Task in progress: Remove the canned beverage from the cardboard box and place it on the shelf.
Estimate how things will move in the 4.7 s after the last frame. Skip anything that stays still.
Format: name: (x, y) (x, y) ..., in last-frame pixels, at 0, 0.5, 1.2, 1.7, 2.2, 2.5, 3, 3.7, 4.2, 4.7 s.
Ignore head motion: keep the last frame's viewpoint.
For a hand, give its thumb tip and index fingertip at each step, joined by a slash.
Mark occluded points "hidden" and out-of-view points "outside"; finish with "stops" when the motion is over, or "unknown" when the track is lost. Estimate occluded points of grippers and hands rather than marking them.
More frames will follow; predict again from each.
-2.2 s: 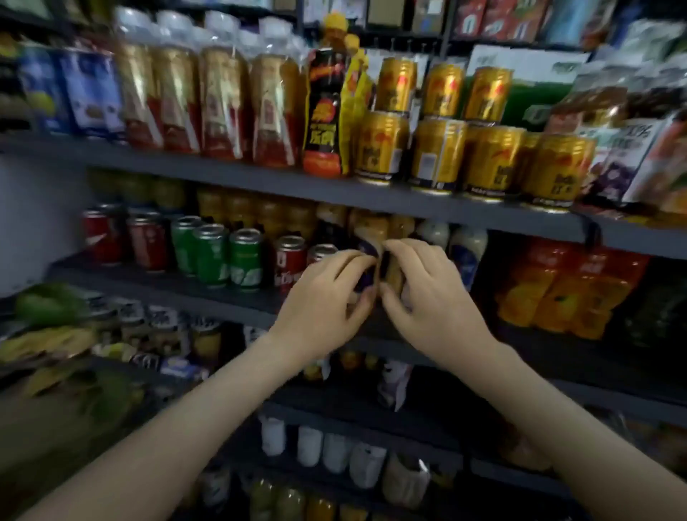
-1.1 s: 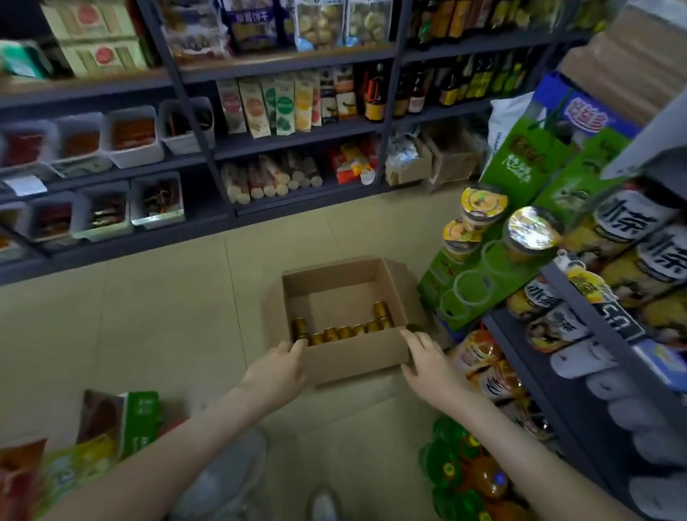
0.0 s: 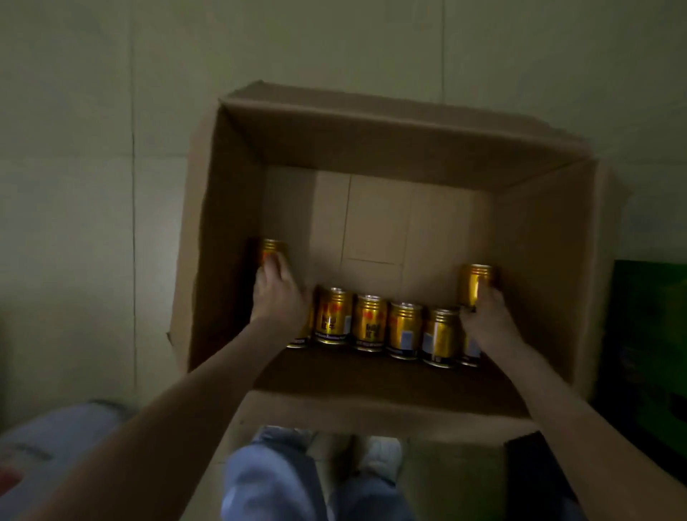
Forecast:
gold Red Bull can: (270, 254) (266, 247) (296, 248) hidden hidden hidden hidden hidden hidden hidden
gold Red Bull can: (477, 285) (448, 269) (370, 254) outside hidden hidden hidden hidden hidden hidden
left hand: (307, 280)/(273, 250) (305, 274)/(282, 235) (294, 272)/(315, 226) unknown
right hand: (463, 308)/(479, 277) (432, 296)/(450, 254) (363, 270)/(372, 221) (631, 425)/outside unknown

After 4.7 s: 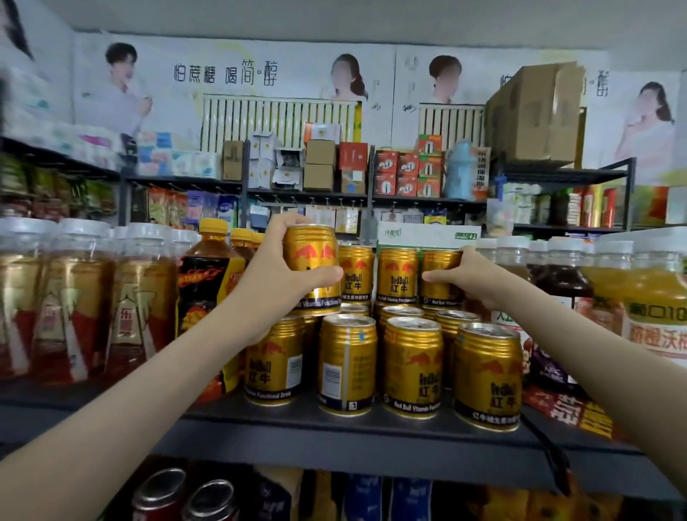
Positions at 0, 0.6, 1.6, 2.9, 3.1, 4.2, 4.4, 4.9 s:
gold Red Bull can: (312, 265) (311, 265) (286, 272) (185, 346) hidden hidden hidden hidden
left hand: (343, 266)/(311, 215) (354, 270)/(324, 210) (234, 315)/(230, 247) outside outside unknown
right hand: (418, 276)/(445, 260) (309, 242)/(328, 203) (274, 275)/(302, 233) outside outside unknown

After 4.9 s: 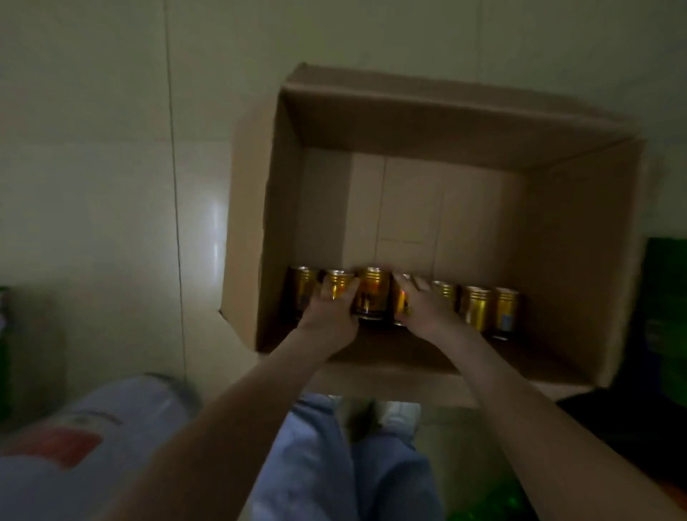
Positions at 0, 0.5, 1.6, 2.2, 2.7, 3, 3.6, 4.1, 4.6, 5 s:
left hand: (353, 314)/(355, 273) (353, 317)/(357, 252) unknown

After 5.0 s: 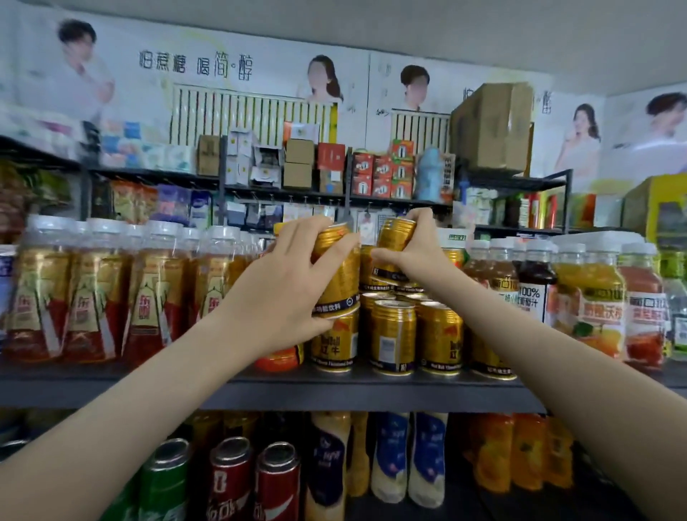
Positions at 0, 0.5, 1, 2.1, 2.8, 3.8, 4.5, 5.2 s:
gold Red Bull can: (335, 271) (333, 259) (341, 263) (434, 264) (437, 270) (429, 280) hidden hidden
gold Red Bull can: (395, 250) (382, 269) (383, 272) hidden (385, 270) (385, 270) hidden hidden
left hand: (328, 323)/(346, 234) (329, 302)/(341, 224) (334, 306)/(346, 230) (426, 307)/(446, 238) (433, 327)/(435, 302) (417, 344)/(414, 313) outside unknown
right hand: (368, 254)/(401, 221) (360, 275)/(375, 244) (368, 270)/(375, 245) (418, 270)/(412, 238) (420, 277)/(422, 264) (438, 300)/(437, 270) outside unknown

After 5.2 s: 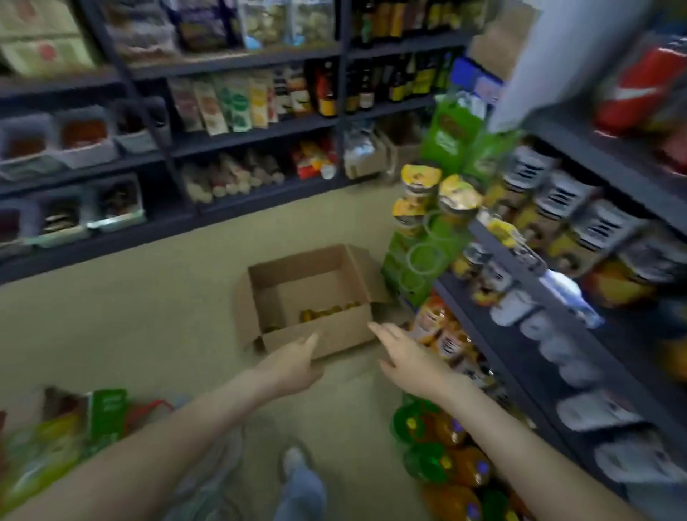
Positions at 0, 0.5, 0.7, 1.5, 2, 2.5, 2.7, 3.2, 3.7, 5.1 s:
gold Red Bull can: (270, 329) (270, 329) (270, 329) (277, 328) (290, 303) (317, 196) (343, 188) (622, 397) hidden hidden
gold Red Bull can: (307, 316) (307, 316) (307, 316) (306, 318) (309, 293) (339, 218) (371, 219) (681, 472) hidden hidden
left hand: (324, 363)/(323, 323) (268, 295)/(269, 277) (273, 293)/(266, 282) (286, 332)/(277, 324) (302, 305)/(292, 301) (326, 212)/(330, 189) (350, 207)/(366, 189) (612, 415)/(668, 395) unknown
right hand: (381, 354)/(367, 316) (356, 301)/(348, 284) (351, 287)/(346, 274) (303, 326)/(313, 311) (306, 303)/(309, 286) (326, 225)/(347, 209) (357, 223)/(386, 205) (629, 458)/outside unknown

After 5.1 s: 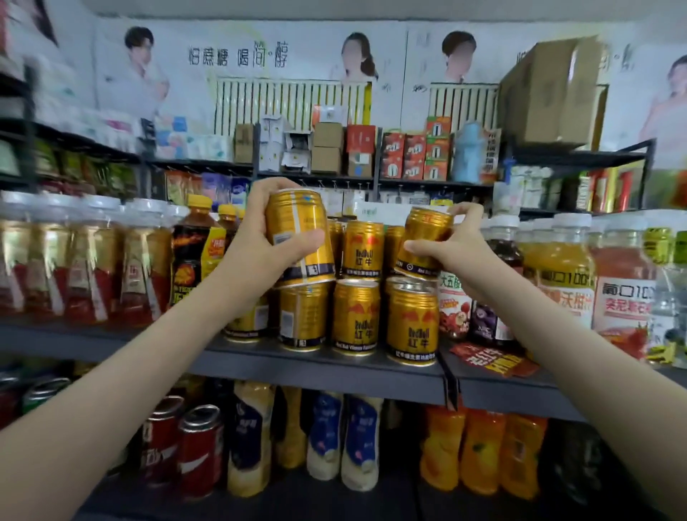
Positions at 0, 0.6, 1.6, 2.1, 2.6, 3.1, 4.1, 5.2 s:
gold Red Bull can: (299, 236) (307, 244) (438, 236) (431, 256) (419, 257) (402, 264) hidden hidden
gold Red Bull can: (423, 243) (412, 254) (403, 253) (399, 252) (399, 252) (399, 252) hidden hidden
left hand: (327, 236)/(301, 185) (330, 240)/(311, 195) (435, 239)/(431, 225) (392, 309)/(382, 269) (381, 315)/(368, 289) (348, 343)/(346, 302) unknown
right hand: (406, 248)/(443, 214) (390, 256)/(427, 214) (441, 226)/(419, 223) (407, 244)/(428, 241) (389, 275)/(443, 232) (402, 338)/(437, 287) unknown

